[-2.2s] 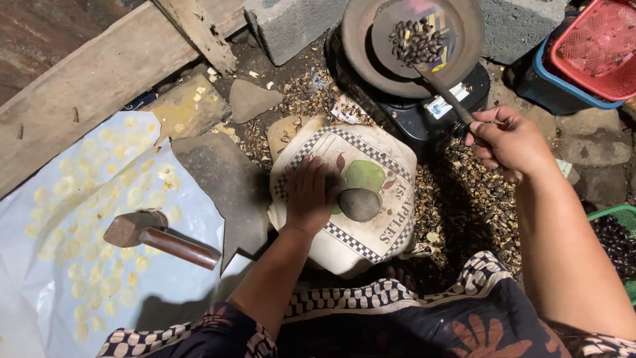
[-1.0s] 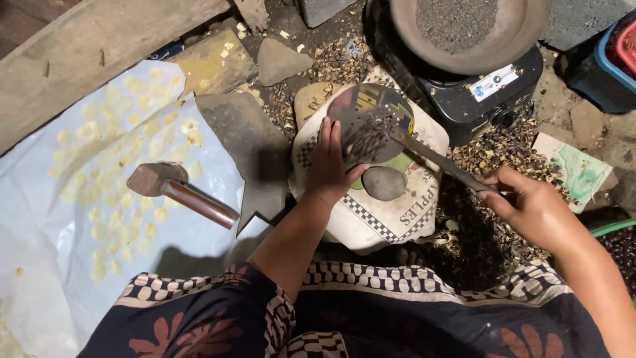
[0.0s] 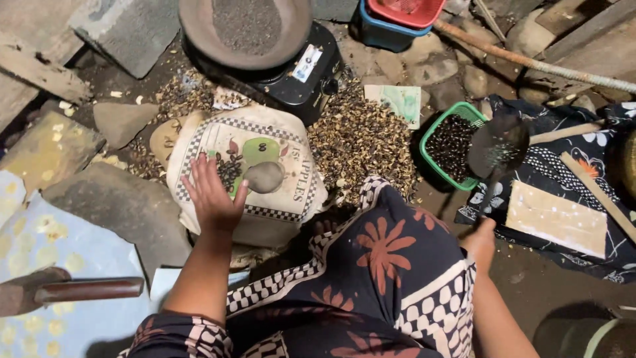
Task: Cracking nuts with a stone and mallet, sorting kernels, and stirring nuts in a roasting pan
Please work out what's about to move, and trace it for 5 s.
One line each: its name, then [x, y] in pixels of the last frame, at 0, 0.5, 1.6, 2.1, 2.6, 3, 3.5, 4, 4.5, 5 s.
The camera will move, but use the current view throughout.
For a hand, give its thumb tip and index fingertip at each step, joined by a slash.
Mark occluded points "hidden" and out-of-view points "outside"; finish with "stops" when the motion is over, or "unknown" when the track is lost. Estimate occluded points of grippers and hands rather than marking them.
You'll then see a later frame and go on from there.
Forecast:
slotted metal skimmer with wooden handle: [494, 171] [460, 166] [474, 163] [361, 68] outside [250, 15] [243, 15] [260, 59] stops
round gray stone: [263, 177] [263, 177] [263, 177] [263, 177] [263, 177] [263, 177] [263, 177] [254, 174] [275, 119] [271, 123]
scoopful of dark nuts: hidden hidden [469, 134] [347, 33] [235, 26] [221, 17] [227, 27] [212, 42] [212, 42] hidden
left hand: [248, 181]/[215, 158] [246, 180]/[213, 158] [245, 179]/[211, 158] [243, 179]/[211, 158] [242, 177]/[207, 155] [241, 175]/[205, 154] [238, 176]/[203, 155] [206, 154]/[203, 145] [263, 146]/[258, 141] [262, 165]/[249, 153]
right hand: [464, 233]/[479, 228] [446, 212]/[454, 213] [472, 221]/[476, 217] [414, 137]/[413, 126] [336, 54]/[338, 43] [310, 65]/[308, 56] [311, 74]/[310, 63] [261, 194]/[245, 179] [269, 134]/[264, 109] [259, 130]/[259, 111]

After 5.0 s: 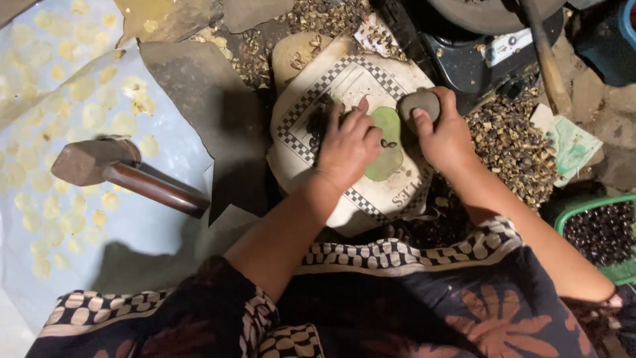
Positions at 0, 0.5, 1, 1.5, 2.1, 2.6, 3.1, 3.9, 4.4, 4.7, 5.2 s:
round gray stone: [419, 107] [399, 151] [410, 145] [391, 136] [390, 116] [401, 121] [404, 135] [392, 108] [392, 117] [384, 114] [379, 107]
left hand: [381, 151]/[378, 132] [378, 151]/[375, 134] [386, 149]/[383, 141] [361, 118]/[364, 103] [361, 127]/[364, 108] [363, 140]/[366, 108] [364, 128]/[364, 114] [354, 132]/[357, 116] [366, 128]/[363, 113] [348, 127]/[345, 113] [350, 119]/[345, 110]
right hand: [412, 116]/[424, 92] [396, 164]/[398, 133] [403, 167]/[403, 132] [394, 150]/[392, 118] [389, 132]/[395, 98] [396, 137]/[406, 107] [394, 148]/[404, 120] [387, 125]/[392, 97] [391, 131]/[397, 104] [385, 137]/[385, 103] [375, 125]/[381, 97]

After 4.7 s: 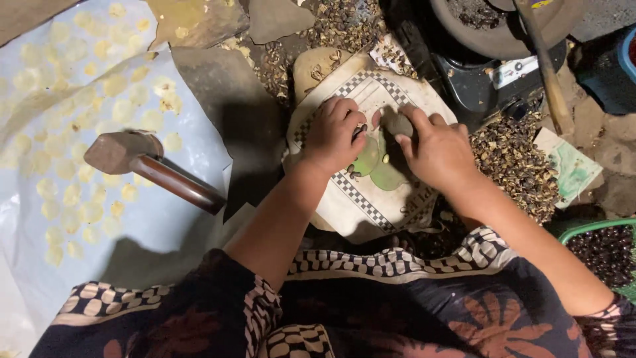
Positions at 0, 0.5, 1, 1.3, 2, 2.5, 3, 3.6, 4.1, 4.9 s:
round gray stone: [399, 124] [393, 117] [381, 115] [382, 111] [389, 108] [387, 117] [382, 99] [371, 101] [387, 112] [373, 111]
left hand: [364, 134]/[362, 120] [366, 127]/[362, 118] [358, 135]/[354, 118] [358, 124]/[359, 116] [352, 125]/[357, 105] [366, 123]/[364, 114] [353, 121]/[350, 110] [351, 126]/[341, 112] [361, 121]/[358, 112] [345, 120]/[341, 111]
right hand: [400, 145]/[401, 114] [391, 133]/[397, 107] [381, 136]/[382, 107] [384, 130]/[386, 104] [387, 121]/[396, 95] [388, 137]/[391, 107] [382, 117]/[388, 91] [374, 119]/[378, 89] [391, 132]/[395, 104] [381, 133]/[381, 104]

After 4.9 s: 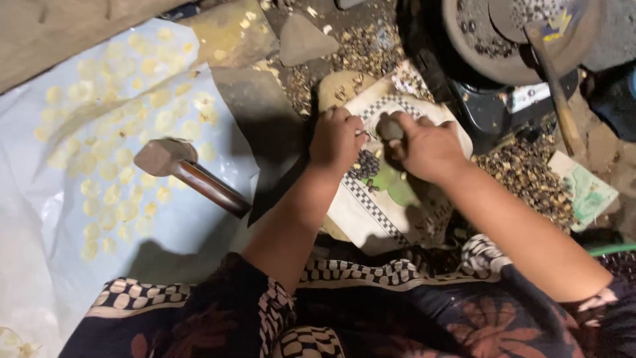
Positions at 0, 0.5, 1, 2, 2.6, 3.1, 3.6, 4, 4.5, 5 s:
round gray stone: [391, 128] [458, 180] [445, 174] [436, 155] [457, 163] [454, 169] [489, 189] hidden hidden hidden
left hand: [363, 136]/[359, 128] [426, 185]/[424, 174] [388, 140]/[386, 140] [365, 143]/[365, 135] [432, 180]/[427, 169] [427, 235]/[421, 221] [427, 236]/[418, 224] [428, 234]/[416, 223] [426, 231]/[416, 223] [428, 220]/[418, 215]
right hand: [397, 148]/[398, 122] [455, 194]/[466, 168] [434, 193]/[446, 164] [431, 172]/[440, 144] [451, 179]/[463, 154] [444, 183]/[458, 160] [482, 188]/[501, 183] [408, 156]/[412, 152] [415, 169]/[414, 163] [421, 138]/[424, 136]

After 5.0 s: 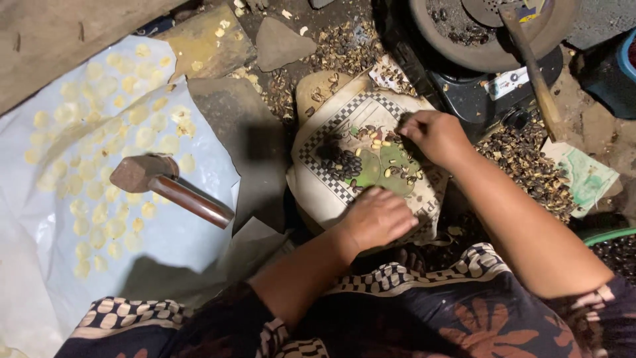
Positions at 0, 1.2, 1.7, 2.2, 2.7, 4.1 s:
handful of pale yellow kernels: [378, 141] [346, 155] [368, 158] [367, 156] [368, 153] hidden
left hand: [414, 217]/[405, 213] [349, 139]/[358, 137] [381, 154]/[385, 163] [368, 133]/[376, 140] [370, 132]/[379, 139] [114, 173]/[121, 170]
right hand: [405, 134]/[407, 132] [375, 162]/[372, 146] [429, 154]/[417, 149] [391, 148]/[393, 142] [401, 158]/[400, 147] [176, 204]/[187, 180]

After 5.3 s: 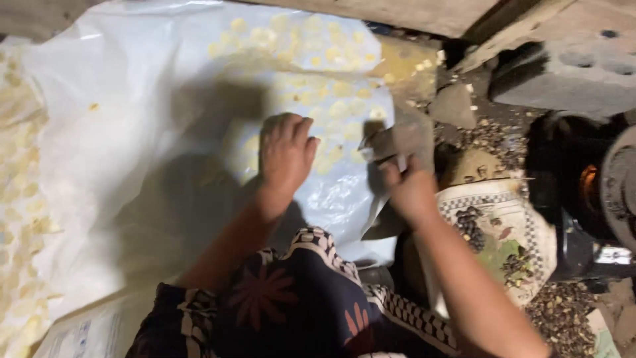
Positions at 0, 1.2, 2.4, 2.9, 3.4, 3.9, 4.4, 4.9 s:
metal mallet with brown handle: [396, 151] [382, 174] [393, 150] [372, 158] [371, 138] [408, 143] [365, 152] [389, 152]
left hand: [315, 140]/[313, 121] [341, 153]/[346, 130] [348, 160]/[348, 156] [300, 148]/[296, 134] [286, 144]/[283, 133] [332, 169]/[336, 151] [276, 144]/[274, 137] [319, 179]/[320, 168]
right hand: [381, 164]/[399, 165] [376, 187]/[394, 189] [378, 159]/[397, 162] [367, 173]/[386, 172] [367, 151]/[384, 149] [391, 157]/[399, 158] [355, 173]/[378, 169] [375, 173]/[389, 172]

